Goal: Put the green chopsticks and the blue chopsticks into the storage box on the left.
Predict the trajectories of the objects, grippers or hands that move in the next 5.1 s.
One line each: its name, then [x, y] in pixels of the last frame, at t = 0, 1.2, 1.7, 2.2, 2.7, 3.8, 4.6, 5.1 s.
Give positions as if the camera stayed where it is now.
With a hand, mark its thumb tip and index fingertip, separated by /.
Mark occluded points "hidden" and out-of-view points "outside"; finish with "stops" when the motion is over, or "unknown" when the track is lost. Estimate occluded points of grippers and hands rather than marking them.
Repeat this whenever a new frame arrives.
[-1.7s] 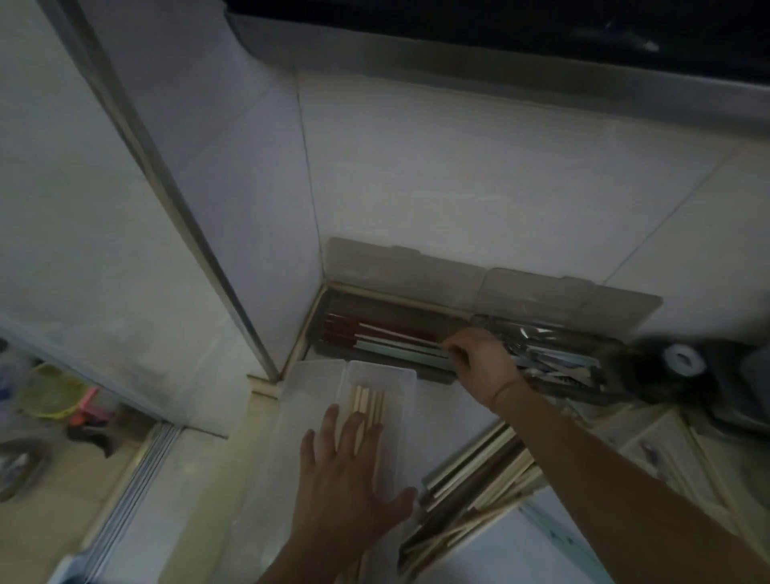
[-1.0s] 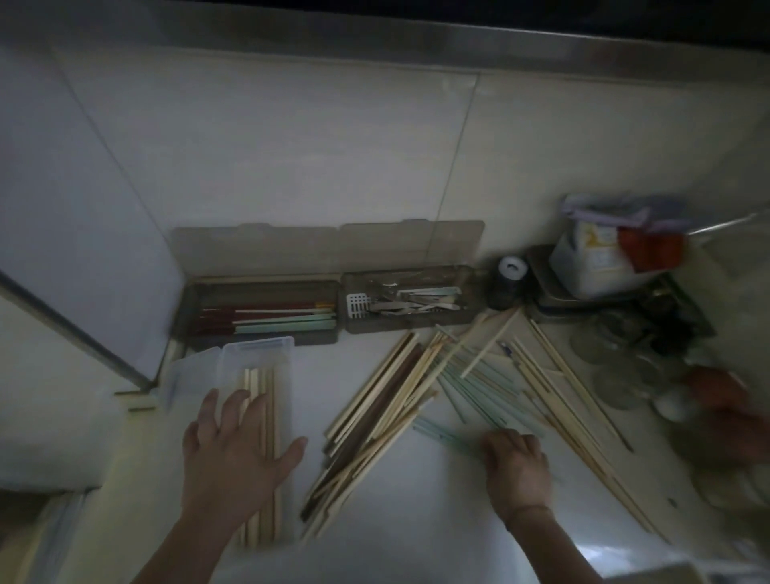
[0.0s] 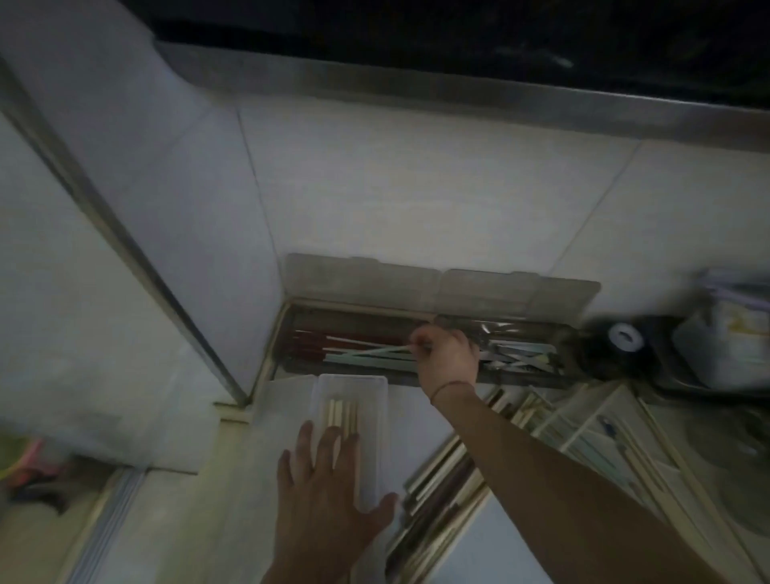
pale green chopstick: [397, 349] [379, 356] [379, 356] hidden hidden hidden hidden hidden
pale green chopstick: hidden [566, 541] [569, 477] [371, 346] stops
pale green chopstick: hidden [592, 517] hidden hidden hidden [586, 496] [375, 351] [377, 359]
right hand: [419, 346]/[411, 342] outside/[616, 571] [572, 489]/[566, 479] [401, 365]/[377, 350] [486, 374]/[476, 371] [604, 514]/[590, 498] [421, 364]/[395, 352] [584, 508]/[575, 499]

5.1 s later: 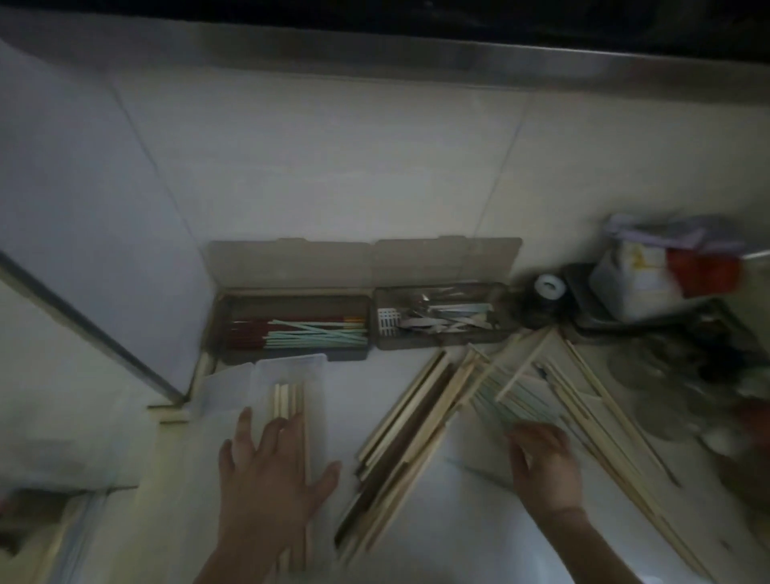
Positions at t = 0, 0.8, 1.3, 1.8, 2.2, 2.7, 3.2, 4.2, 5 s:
pale green chopstick: hidden [512, 471] [329, 320] [312, 328] [317, 330] [317, 330] hidden hidden hidden
pale green chopstick: [491, 479] [491, 479] [491, 479] [491, 479] [491, 479] [506, 484] [353, 328] [318, 333] [318, 333]
left hand: [334, 467]/[292, 429] [334, 466]/[292, 429] [337, 470]/[293, 432] [336, 470]/[293, 429] [332, 467]/[294, 436] [333, 467]/[298, 446] stops
right hand: [519, 445]/[512, 439] [524, 484]/[517, 481] [363, 344]/[334, 332] [342, 333]/[331, 332] [484, 411]/[472, 407] [521, 500]/[520, 497] [368, 348]/[368, 349] [521, 445]/[525, 441] [510, 464]/[515, 473]

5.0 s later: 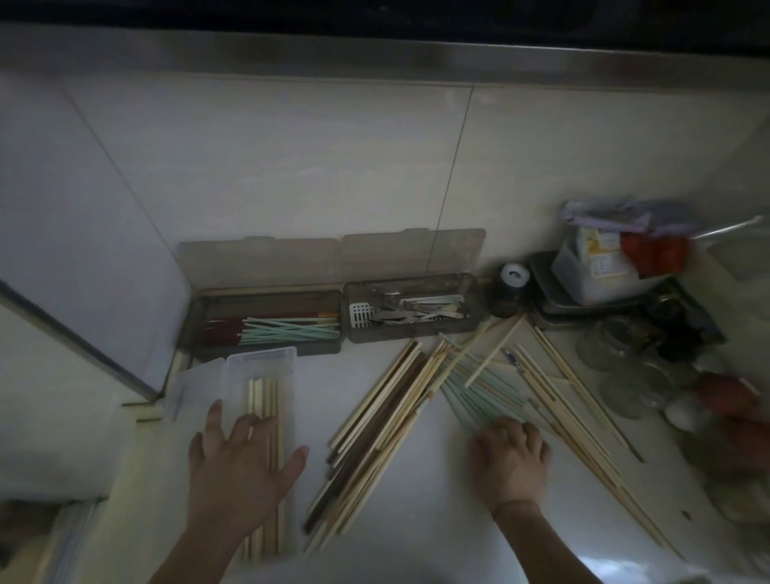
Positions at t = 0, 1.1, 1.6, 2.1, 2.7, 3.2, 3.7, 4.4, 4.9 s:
pale green chopstick: [463, 413] [415, 394] [283, 321] [293, 322] [293, 322] [293, 322] hidden hidden hidden
pale green chopstick: hidden [506, 448] hidden hidden [484, 436] [489, 422] [289, 315] stops
right hand: [477, 445]/[484, 455] [431, 408]/[420, 408] [307, 326]/[294, 326] [436, 368]/[430, 366] [502, 484]/[507, 483] [512, 459]/[504, 454] [342, 348]/[317, 340] [428, 389]/[425, 381] [494, 453]/[496, 458]

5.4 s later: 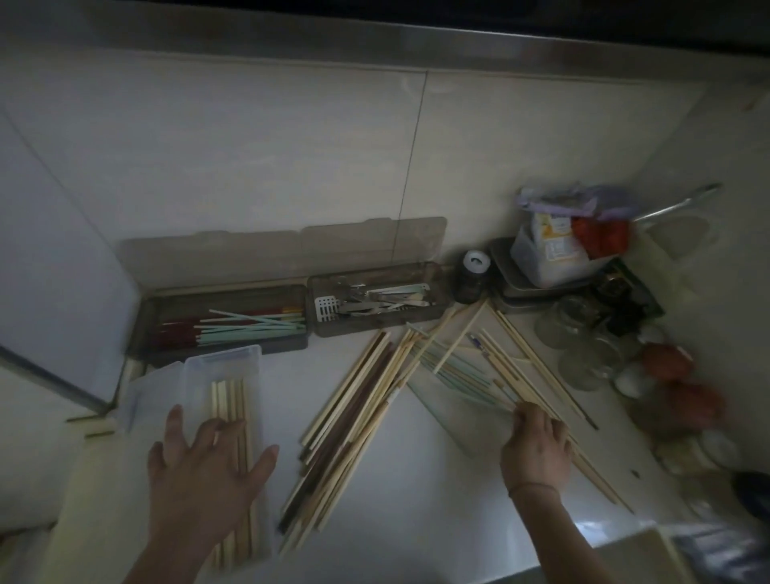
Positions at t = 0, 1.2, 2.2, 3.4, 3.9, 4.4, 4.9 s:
pale green chopstick: [487, 399] [254, 323] [254, 323] hidden hidden hidden hidden
pale green chopstick: [438, 419] hidden [412, 367] [243, 316] [255, 318] stops
pale green chopstick: hidden hidden hidden hidden hidden [459, 416] [449, 392]
right hand: [521, 425]/[515, 421] [362, 337]/[364, 326] [454, 389]/[454, 391] [246, 319]/[224, 316] [433, 373]/[425, 368] [475, 441]/[479, 447] [453, 397]/[451, 399]

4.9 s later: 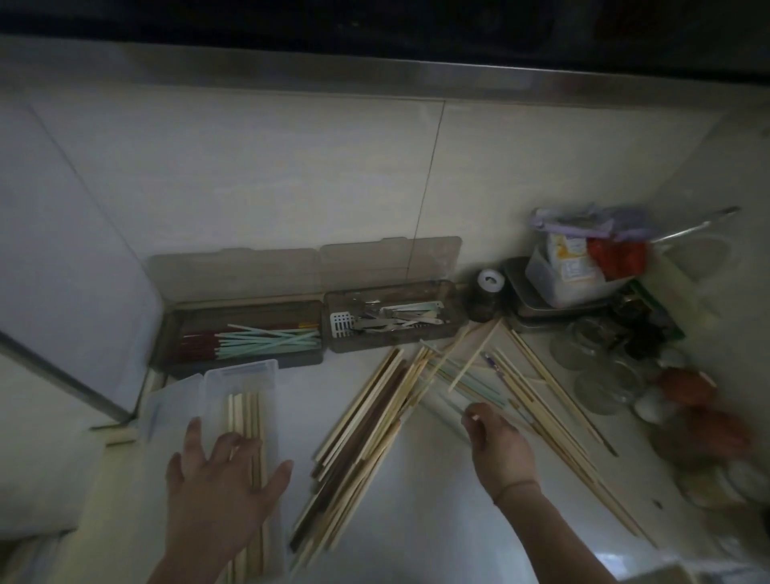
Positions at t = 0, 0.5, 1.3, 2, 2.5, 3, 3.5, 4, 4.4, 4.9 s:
pale green chopstick: [463, 412] [270, 324] [273, 332] [273, 332] [273, 332] hidden hidden hidden hidden hidden
pale green chopstick: [483, 405] [483, 405] [483, 405] [487, 418] [479, 414] [286, 326] [266, 330] stops
pale green chopstick: [451, 426] [451, 426] [451, 426] [451, 426] [451, 426] [450, 426] [449, 427] [448, 427] [480, 450] [311, 337]
right hand: [467, 417]/[465, 420] [302, 332]/[291, 330] [404, 381]/[400, 370] [490, 445]/[496, 440] [507, 446]/[507, 443] [307, 332]/[312, 335] [282, 335]/[292, 323] [457, 451]/[467, 445] [500, 468]/[501, 462] [336, 348]/[328, 342]

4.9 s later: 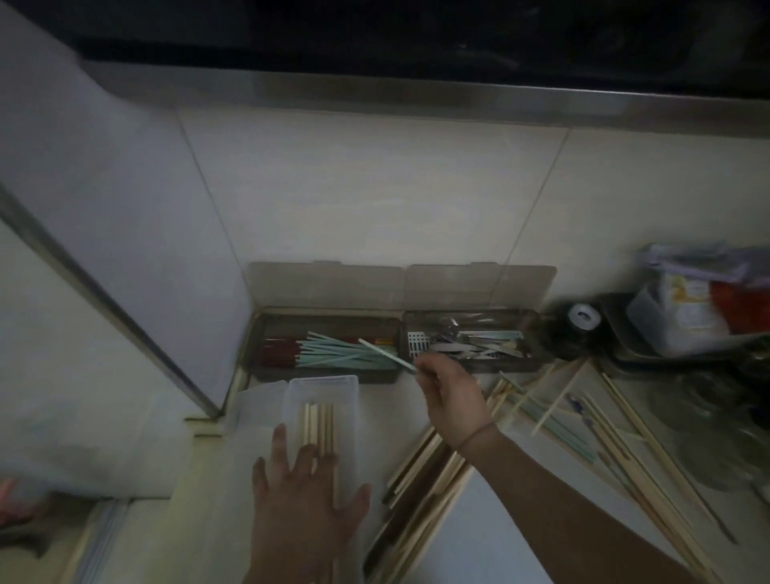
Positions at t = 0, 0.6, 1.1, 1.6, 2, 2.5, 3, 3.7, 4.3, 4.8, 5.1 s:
pale green chopstick: [397, 360] [343, 339] [349, 336] [349, 336] [349, 336] [349, 336] [349, 336] hidden hidden hidden hidden
pale green chopstick: [556, 427] [556, 427] [556, 427] [548, 422] [552, 429] [591, 506] [470, 432] [353, 342] stops
pale green chopstick: [549, 415] [549, 415] [549, 415] [549, 415] [549, 415] [549, 415] [549, 415] [549, 415] [546, 429] [540, 437] [556, 457]
left hand: [365, 496]/[329, 476] [365, 496]/[329, 470] [365, 490]/[328, 476] [371, 479]/[333, 482] [374, 477]/[331, 481] [360, 489]/[329, 478] [363, 489]/[328, 479] [364, 492]/[327, 475] [360, 489]/[329, 483] stops
right hand: [421, 373]/[413, 367] [373, 354]/[360, 344] [493, 431]/[487, 412] [579, 437]/[569, 427] [576, 464]/[565, 453] [648, 563]/[630, 539] [514, 426]/[501, 440] [405, 363]/[402, 356] [582, 464]/[581, 462] [567, 467]/[569, 458] [592, 508]/[600, 511]

